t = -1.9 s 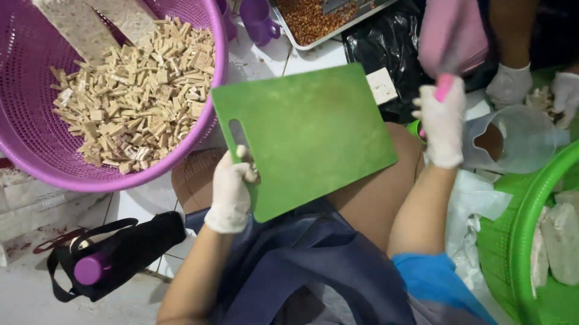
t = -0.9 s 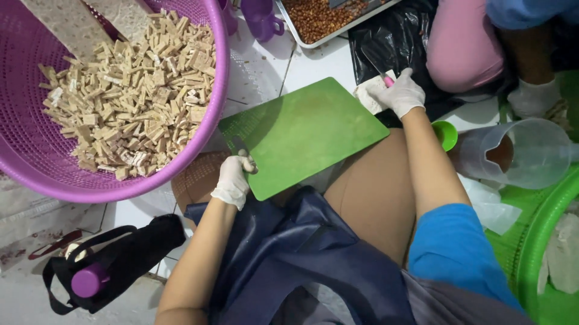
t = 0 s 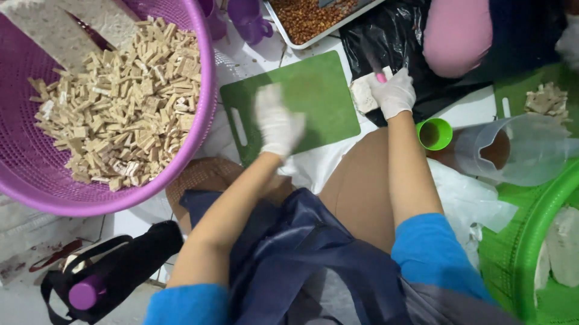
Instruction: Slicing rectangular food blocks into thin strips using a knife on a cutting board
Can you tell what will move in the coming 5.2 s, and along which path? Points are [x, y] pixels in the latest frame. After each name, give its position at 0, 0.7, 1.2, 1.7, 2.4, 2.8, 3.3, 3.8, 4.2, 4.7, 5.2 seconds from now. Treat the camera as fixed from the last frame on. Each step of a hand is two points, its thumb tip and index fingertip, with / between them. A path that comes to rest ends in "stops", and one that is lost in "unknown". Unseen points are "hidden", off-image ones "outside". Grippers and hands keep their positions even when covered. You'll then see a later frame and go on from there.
pink-handled knife: [378, 70] [412, 42] [334, 93] [317, 104] [299, 129] [296, 124] [292, 125] stops
white tempeh block: [368, 91] [355, 86] [275, 112] [270, 115] [266, 114] [273, 113] [273, 112] [272, 112] [274, 112] stops
left hand: [301, 119]/[277, 89] [352, 115]/[338, 63] [277, 136]/[262, 97] [276, 114]/[262, 100] [274, 106]/[260, 101] [277, 107]/[264, 101] [278, 105]/[267, 101] [274, 104]/[266, 101] [273, 104]/[266, 103] [274, 105]/[263, 101] [274, 104]/[264, 97]
right hand: [372, 74]/[399, 74] [395, 52]/[414, 45] [330, 100]/[340, 99] [316, 111]/[322, 104] [297, 141]/[309, 138] [294, 137]/[304, 134] [293, 138]/[299, 135] stops

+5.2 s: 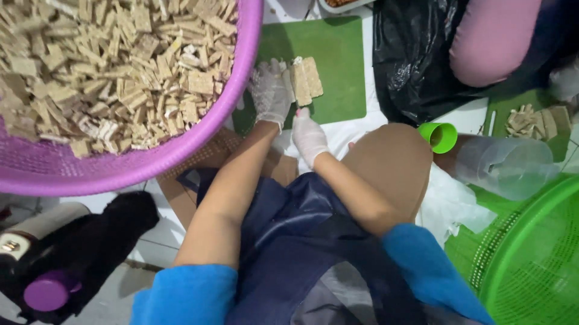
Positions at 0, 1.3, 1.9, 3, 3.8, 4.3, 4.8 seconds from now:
pink-handled knife: [297, 105] [293, 98] [302, 97] [317, 69] [295, 108] stops
left hand: [287, 73]/[276, 63] [271, 65]/[268, 62] [285, 75]/[270, 64] [280, 79]/[268, 62] [270, 69]/[264, 61] [276, 72]/[268, 67] [296, 80]/[267, 69]
right hand: [296, 117]/[302, 117] [294, 113]/[295, 114] [300, 112]/[310, 107] [303, 93]/[328, 78] [293, 118]/[304, 116] [290, 120]/[297, 120] [290, 118]/[298, 118]

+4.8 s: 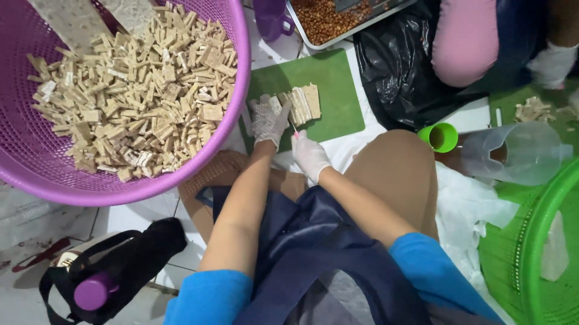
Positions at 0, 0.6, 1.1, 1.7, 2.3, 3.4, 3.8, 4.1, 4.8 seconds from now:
left hand: [294, 105]/[270, 101] [278, 107]/[273, 101] [276, 95]/[272, 93] [281, 109]/[276, 99] [252, 105]/[258, 94] [285, 106]/[268, 103] [288, 102]/[270, 100] [283, 107]/[277, 101] [288, 106]/[274, 98]

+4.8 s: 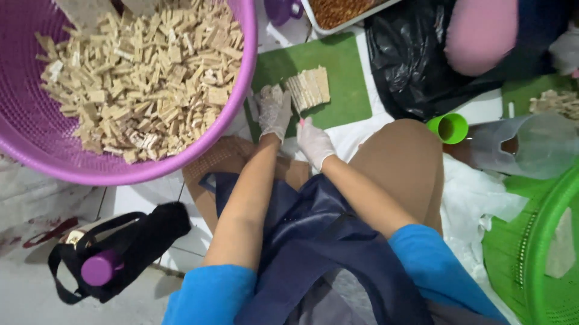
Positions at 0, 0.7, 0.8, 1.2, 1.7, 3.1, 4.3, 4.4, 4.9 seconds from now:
left hand: [288, 92]/[275, 83] [280, 90]/[278, 88] [280, 90]/[277, 87] [288, 85]/[270, 81] [274, 83]/[272, 82] [282, 81]/[271, 81] [275, 90]/[271, 85] [276, 92]/[271, 85] [274, 85]/[272, 83]

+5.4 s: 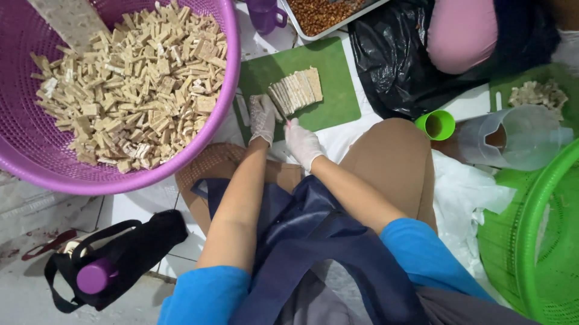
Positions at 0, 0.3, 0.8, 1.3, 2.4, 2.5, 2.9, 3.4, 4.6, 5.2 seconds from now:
pink-handled knife: [285, 118] [285, 118] [282, 122] [284, 124] [286, 120] [285, 120] [299, 110] [308, 117] [348, 85] [316, 108]
white tempeh block: [291, 93] [290, 91] [290, 93] [293, 93] [294, 93] [293, 91] [292, 92] [294, 89] [296, 95] [301, 100]
stack of tempeh slices: hidden hidden hidden hidden hidden hidden hidden [271, 93] [251, 81] [251, 81]
left hand: [267, 94]/[262, 95] [265, 95]/[259, 95] [263, 96]/[259, 98] [265, 98]/[259, 97] [267, 96]/[258, 94] [266, 97]/[257, 95] [274, 96]/[256, 98] [296, 101]/[259, 89] [305, 95]/[300, 84] [296, 113]/[299, 90]
right hand: [284, 127]/[293, 124] [285, 128]/[295, 123] [281, 132]/[292, 127] [285, 136]/[293, 130] [288, 130]/[291, 130] [285, 129]/[292, 131] [297, 124]/[302, 124] [307, 128]/[315, 131] [345, 92]/[342, 102] [317, 124]/[326, 116]

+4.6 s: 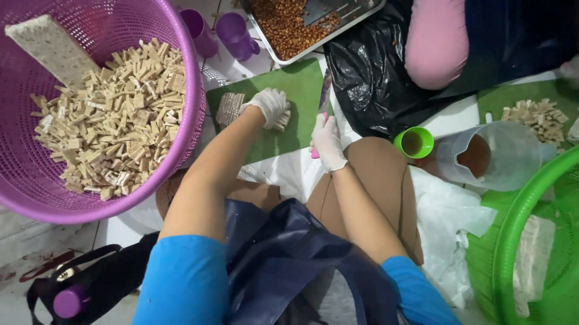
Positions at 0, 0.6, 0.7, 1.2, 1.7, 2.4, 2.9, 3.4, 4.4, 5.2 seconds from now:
pink-handled knife: [323, 107] [298, 128] [297, 126] [299, 133] [309, 125] [302, 130] [302, 123] [306, 133] [302, 131] [302, 138]
white tempeh block: [279, 116] [283, 121] [282, 121] [284, 134] [282, 115] [277, 115] [280, 113] [290, 110] stops
left hand: [287, 116]/[282, 105] [279, 134]/[282, 112] [278, 135]/[279, 115] [282, 151]/[282, 128] [278, 124]/[279, 106] [284, 124]/[266, 98] [281, 106]/[272, 98] [289, 109]/[281, 109] [280, 109]/[271, 104] [283, 110]/[274, 106]
right hand: [320, 114]/[320, 122] [300, 144]/[309, 135] [298, 142]/[308, 134] [298, 150]/[308, 141] [307, 147]/[318, 134] [303, 146]/[309, 137] [302, 141]/[308, 133] [304, 150]/[309, 146] [304, 147]/[314, 137] [302, 153]/[308, 145]

